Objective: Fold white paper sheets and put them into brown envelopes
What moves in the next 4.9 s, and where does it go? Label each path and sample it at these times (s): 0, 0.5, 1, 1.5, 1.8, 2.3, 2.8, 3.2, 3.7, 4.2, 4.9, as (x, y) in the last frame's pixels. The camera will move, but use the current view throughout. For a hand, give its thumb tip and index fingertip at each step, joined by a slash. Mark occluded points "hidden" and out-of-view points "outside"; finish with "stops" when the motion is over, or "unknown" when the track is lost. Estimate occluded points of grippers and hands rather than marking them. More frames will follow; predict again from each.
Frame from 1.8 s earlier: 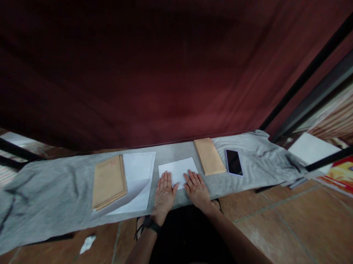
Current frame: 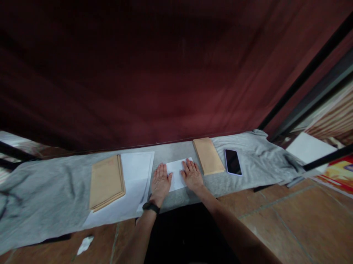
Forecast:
left hand: (171, 175)/(165, 166) (179, 189)/(179, 178) (172, 193)/(178, 187) (171, 194)/(176, 188) (177, 191)/(178, 180) (179, 190)/(180, 178) (179, 191)/(181, 177) (178, 191)/(181, 177) (178, 191)/(180, 178) (178, 190)/(179, 177) (178, 175)/(176, 164)
right hand: (183, 172)/(184, 162) (183, 172)/(184, 162) (184, 172)/(185, 163) (179, 182)/(178, 172) (180, 181)/(178, 171) (185, 183)/(185, 172) (193, 191)/(196, 178) (184, 191)/(182, 180) (181, 181)/(179, 172) (182, 171)/(183, 162) (184, 179)/(183, 169)

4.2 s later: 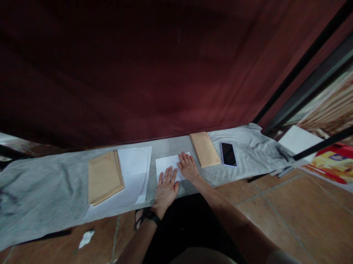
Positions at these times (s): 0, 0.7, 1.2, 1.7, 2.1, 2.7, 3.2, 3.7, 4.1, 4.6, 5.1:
left hand: (175, 183)/(176, 170) (175, 168)/(173, 159) (167, 169)/(162, 161) (173, 179)/(173, 169) (173, 180)/(172, 169) (172, 180)/(167, 169) (167, 180)/(160, 172) (166, 181)/(160, 173) (163, 180)/(157, 172) (159, 177)/(154, 169) unknown
right hand: (179, 165)/(180, 156) (181, 172)/(181, 163) (181, 172)/(181, 162) (182, 172)/(182, 162) (187, 175)/(188, 164) (182, 185)/(182, 173) (189, 184)/(192, 172) (177, 182)/(176, 172) (179, 179)/(181, 168) (179, 179)/(181, 168) (186, 177)/(189, 167)

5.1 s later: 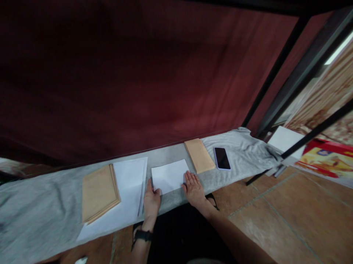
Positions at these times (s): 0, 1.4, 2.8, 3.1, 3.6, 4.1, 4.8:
right hand: (183, 184)/(185, 174) (188, 185)/(187, 176) (180, 179)/(180, 170) (174, 179)/(170, 171) (179, 174)/(181, 166) (176, 174)/(175, 166) (176, 171)/(178, 163)

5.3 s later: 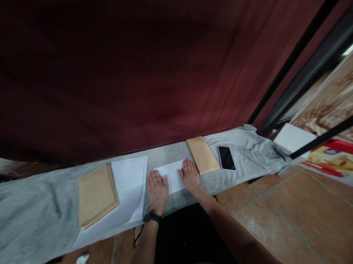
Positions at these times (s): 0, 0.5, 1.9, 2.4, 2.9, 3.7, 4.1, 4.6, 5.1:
left hand: (165, 178)/(155, 171) (163, 186)/(155, 177) (164, 181)/(159, 173) (169, 190)/(166, 181) (159, 189)/(154, 179) (180, 196)/(169, 183) (173, 199)/(161, 188) (177, 190)/(174, 178) (174, 187)/(169, 177)
right hand: (180, 171)/(185, 161) (180, 172)/(182, 162) (177, 189)/(175, 176) (188, 179)/(180, 179) (181, 193)/(177, 185) (184, 192)/(184, 179) (189, 191)/(192, 178) (184, 186)/(182, 176) (178, 184)/(177, 174)

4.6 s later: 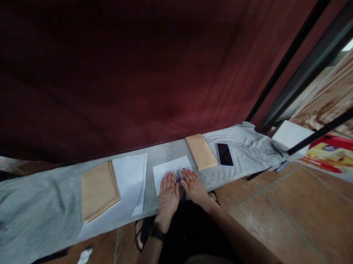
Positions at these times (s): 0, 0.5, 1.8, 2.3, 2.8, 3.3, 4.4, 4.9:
left hand: (176, 186)/(173, 174) (173, 183)/(168, 173) (173, 179)/(171, 169) (169, 179)/(163, 170) (164, 179)/(157, 171) (171, 175)/(171, 166) (163, 177)/(156, 169) (170, 184)/(168, 172)
right hand: (183, 182)/(181, 172) (177, 180)/(176, 171) (174, 175)/(173, 168) (179, 171)/(181, 163) (182, 170)/(186, 161) (173, 170)/(171, 165) (180, 167)/(184, 158) (181, 168)/(185, 158)

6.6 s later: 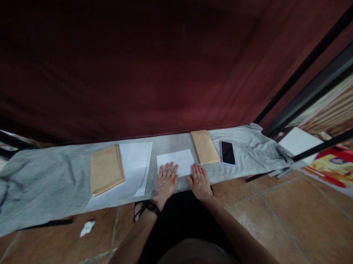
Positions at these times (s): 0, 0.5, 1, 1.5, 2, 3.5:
left hand: (176, 177)/(178, 166) (176, 177)/(178, 166) (175, 177)/(173, 166) (171, 178)/(164, 167) (180, 185)/(176, 171) (177, 175)/(177, 165)
right hand: (189, 178)/(192, 166) (189, 178)/(192, 166) (184, 181)/(185, 170) (188, 181)/(191, 169) (188, 182)/(191, 169) (179, 171)/(178, 164)

